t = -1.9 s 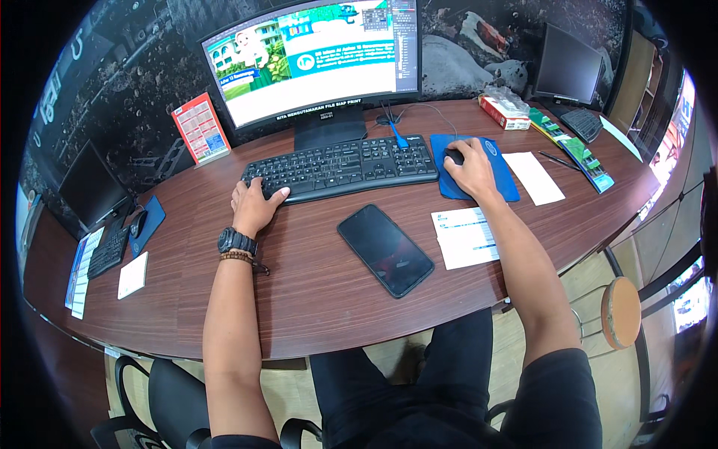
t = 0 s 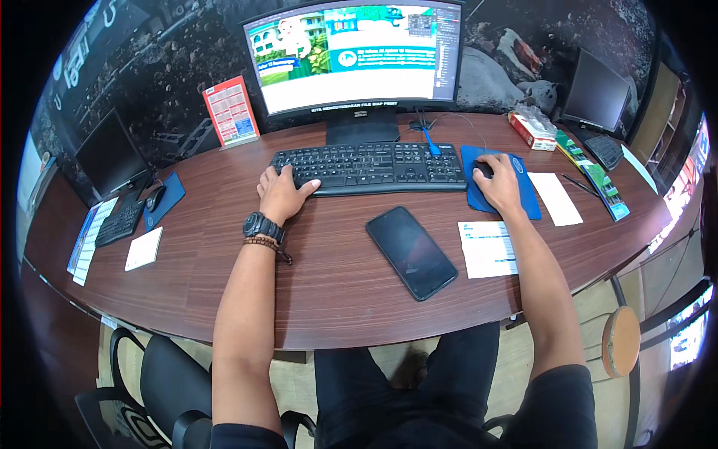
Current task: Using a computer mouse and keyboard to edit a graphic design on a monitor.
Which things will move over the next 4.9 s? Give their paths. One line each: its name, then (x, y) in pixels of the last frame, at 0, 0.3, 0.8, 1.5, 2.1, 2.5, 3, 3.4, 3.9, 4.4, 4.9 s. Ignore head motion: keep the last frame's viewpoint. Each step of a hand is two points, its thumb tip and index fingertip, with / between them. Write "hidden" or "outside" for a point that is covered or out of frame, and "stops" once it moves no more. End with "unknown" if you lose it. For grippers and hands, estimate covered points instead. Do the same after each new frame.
left hand: (316, 183)/(287, 168) (335, 196)/(316, 163) (342, 206)/(325, 168) (319, 180)/(288, 153) (320, 183)/(287, 157) (320, 183)/(288, 159) (298, 172)/(287, 166) (289, 174)/(288, 169) (286, 178)/(284, 176) stops

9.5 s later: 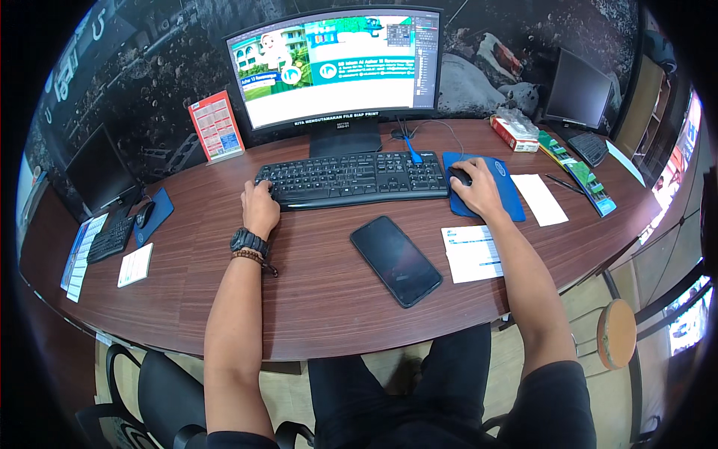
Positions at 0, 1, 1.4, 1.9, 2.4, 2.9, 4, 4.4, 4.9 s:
left hand: (265, 199)/(269, 184) (267, 196)/(269, 184) (267, 195)/(268, 185) (312, 180)/(271, 166) (313, 176)/(265, 163) (305, 194)/(261, 175) unknown

